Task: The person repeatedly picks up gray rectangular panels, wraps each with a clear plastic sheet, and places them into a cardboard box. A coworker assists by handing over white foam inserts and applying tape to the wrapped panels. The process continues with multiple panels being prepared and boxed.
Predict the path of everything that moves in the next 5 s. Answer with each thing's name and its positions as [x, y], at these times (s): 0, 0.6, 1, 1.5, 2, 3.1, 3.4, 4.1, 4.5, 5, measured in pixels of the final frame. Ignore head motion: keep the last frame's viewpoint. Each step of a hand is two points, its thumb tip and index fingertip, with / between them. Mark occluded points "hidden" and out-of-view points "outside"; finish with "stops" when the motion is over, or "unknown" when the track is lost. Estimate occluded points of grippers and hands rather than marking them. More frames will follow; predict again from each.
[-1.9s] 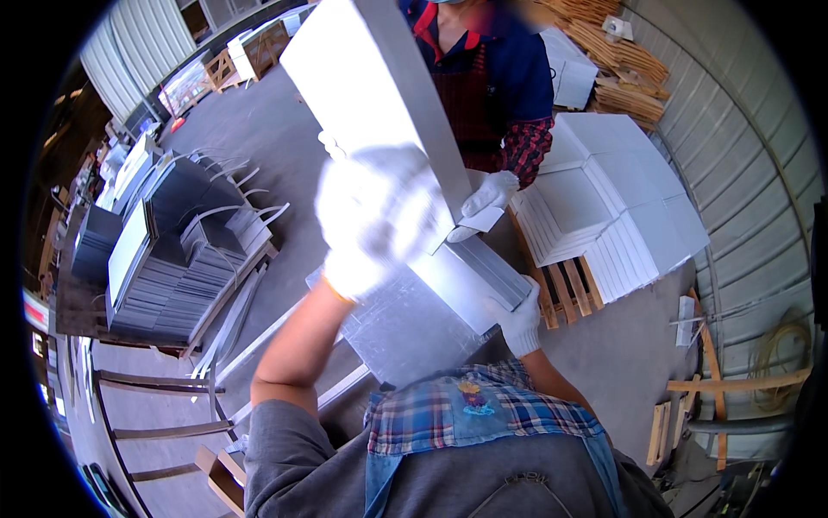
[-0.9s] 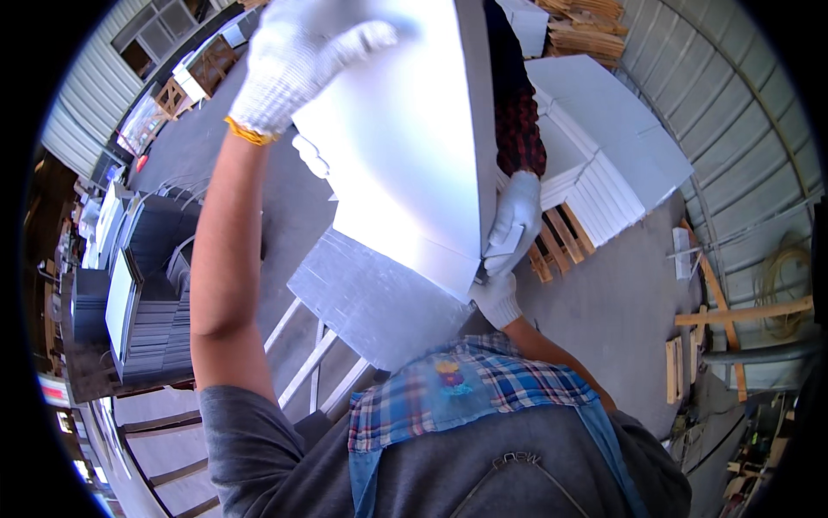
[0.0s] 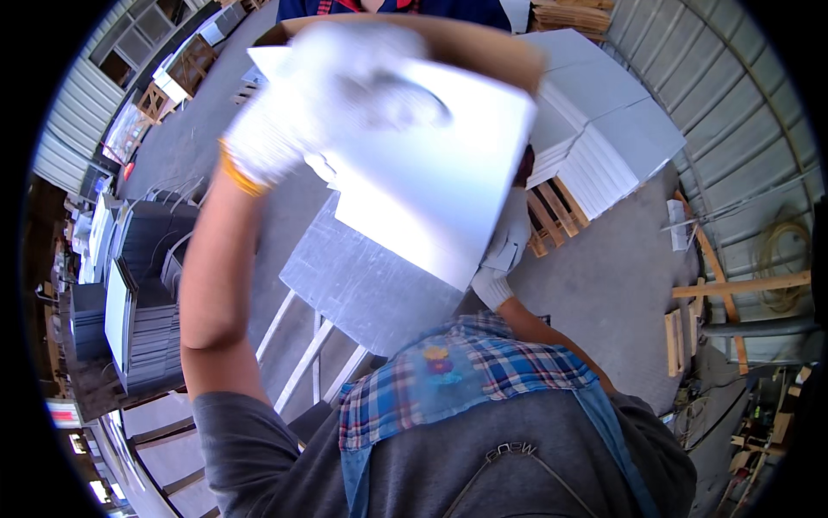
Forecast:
white cardboard box: [420, 162] [408, 178] [413, 213] [416, 220] [402, 222] [401, 225] [399, 223] [401, 226] [398, 229] [407, 224]
left hand: [418, 115]/[417, 68] [400, 187]/[392, 150] [415, 230]/[403, 219] [418, 234]/[407, 219] [407, 225]/[407, 215] [438, 210]/[431, 206] [434, 206]/[426, 187] [336, 167]/[338, 169] [347, 157]/[351, 154] [347, 159]/[351, 155]
right hand: [502, 228]/[490, 214] [463, 273]/[471, 254] [478, 283]/[489, 269] [482, 240]/[496, 211] [484, 251]/[472, 220] [453, 261]/[470, 219] [453, 259]/[470, 218] [457, 255]/[472, 215] [454, 260]/[472, 217] [457, 267]/[504, 212]

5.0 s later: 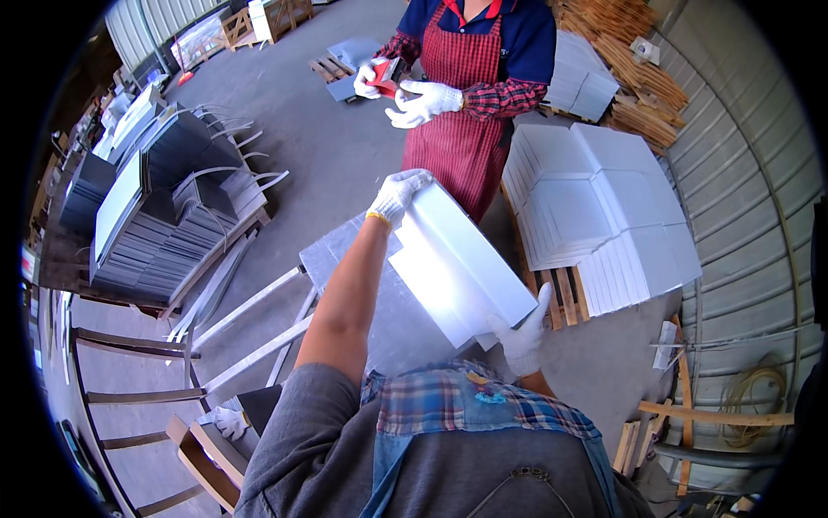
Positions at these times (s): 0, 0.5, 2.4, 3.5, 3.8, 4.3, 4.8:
left hand: [428, 178]/[430, 175] [423, 176]/[425, 174] [410, 170]/[417, 172] [494, 252]/[493, 229] [525, 277]/[509, 265] [519, 255]/[497, 251] [515, 258]/[494, 256]
right hand: [488, 318]/[546, 285] [477, 314]/[514, 295] [480, 327]/[533, 307] [482, 295]/[527, 287] [483, 296]/[528, 286] [481, 303]/[526, 288] [493, 316]/[548, 273]

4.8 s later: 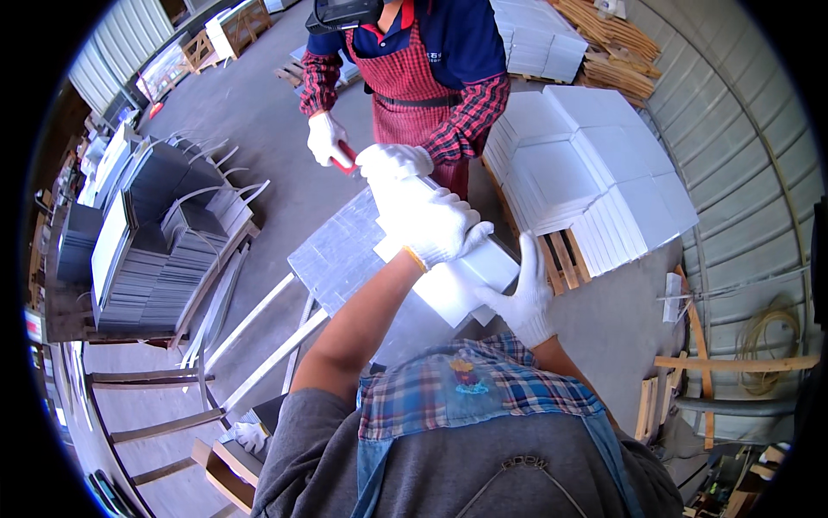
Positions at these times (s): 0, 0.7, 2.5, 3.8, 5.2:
white cardboard box: [444, 246] [439, 231] [394, 231] [435, 217] [453, 213]
stack of gray panels: hidden hidden [382, 234] [432, 214] hidden
left hand: [489, 226]/[469, 228] [406, 254]/[417, 255] [439, 265]/[406, 288] [457, 261]/[435, 266] [491, 265]/[467, 254]
right hand: [477, 289]/[527, 236] [483, 262]/[502, 217] [475, 261]/[464, 251] [474, 232]/[453, 227] [468, 249]/[444, 234]

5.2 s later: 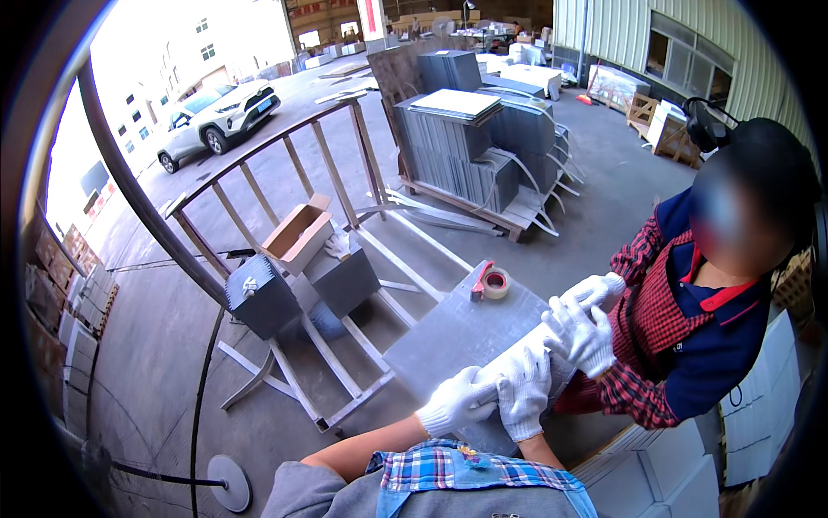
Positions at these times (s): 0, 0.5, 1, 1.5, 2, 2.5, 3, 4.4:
left hand: [491, 406]/[499, 383] [528, 364]/[536, 348] [536, 372]/[546, 351] [541, 368]/[551, 344] [550, 364]/[563, 337] [564, 357]/[581, 342] [579, 347]/[590, 333] [566, 358]/[582, 333]
right hand: [501, 379]/[513, 358] [507, 382]/[525, 362] [499, 398]/[529, 392] [456, 390]/[505, 414] [472, 386]/[505, 411] [478, 380]/[510, 406] [478, 382]/[513, 408] [478, 388]/[509, 414]

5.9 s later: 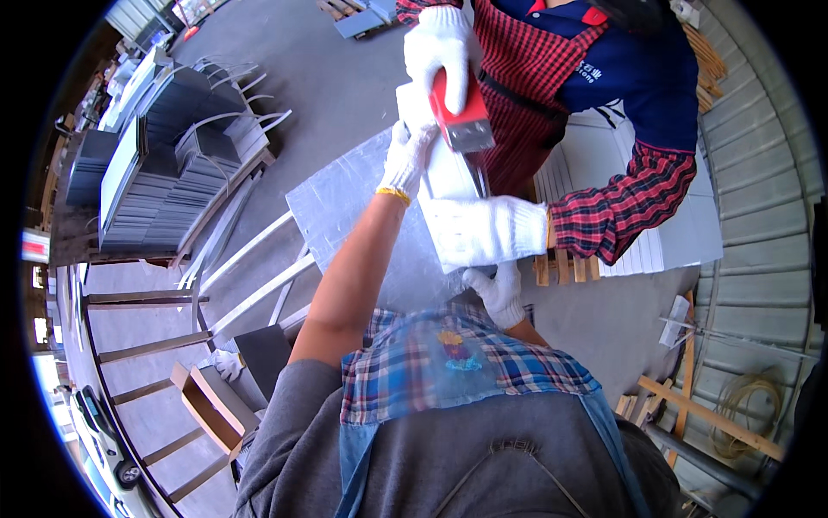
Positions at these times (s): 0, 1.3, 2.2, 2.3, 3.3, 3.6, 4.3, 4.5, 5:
white cardboard box: [446, 188] [454, 191] [454, 187] [453, 191] [492, 202] [480, 209] [500, 172] [535, 160] [559, 168]
left hand: [434, 124]/[423, 118] [479, 184]/[476, 179] [442, 143]/[449, 139] [393, 157]/[402, 151] [465, 232]/[447, 251] [468, 231]/[454, 242] [489, 189]/[486, 197] [521, 169]/[517, 178] [548, 173]/[546, 186]
right hand: [495, 267]/[483, 232] [446, 260]/[495, 224] [457, 242]/[501, 200] [458, 244]/[501, 200] [565, 193]/[554, 208] [552, 203]/[538, 221] [567, 175]/[553, 193] [598, 169]/[589, 172] [612, 183]/[610, 191]

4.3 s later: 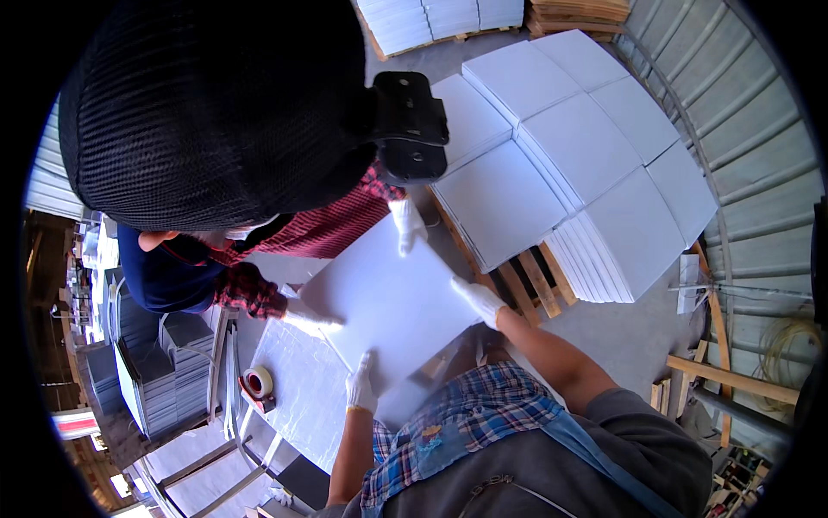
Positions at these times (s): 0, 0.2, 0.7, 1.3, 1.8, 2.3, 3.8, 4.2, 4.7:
white cardboard box: [388, 300] [429, 251] [471, 227] [471, 223] [485, 210] [501, 198] hidden hidden hidden
left hand: [368, 352]/[375, 350] [400, 298]/[409, 298] [451, 257]/[460, 264] [449, 249]/[454, 262] [472, 234]/[474, 247] [485, 368]/[475, 370] outside outside outside
right hand: [454, 278]/[454, 295] [496, 241]/[494, 237] [533, 227]/[537, 233] [600, 212]/[613, 198] stops

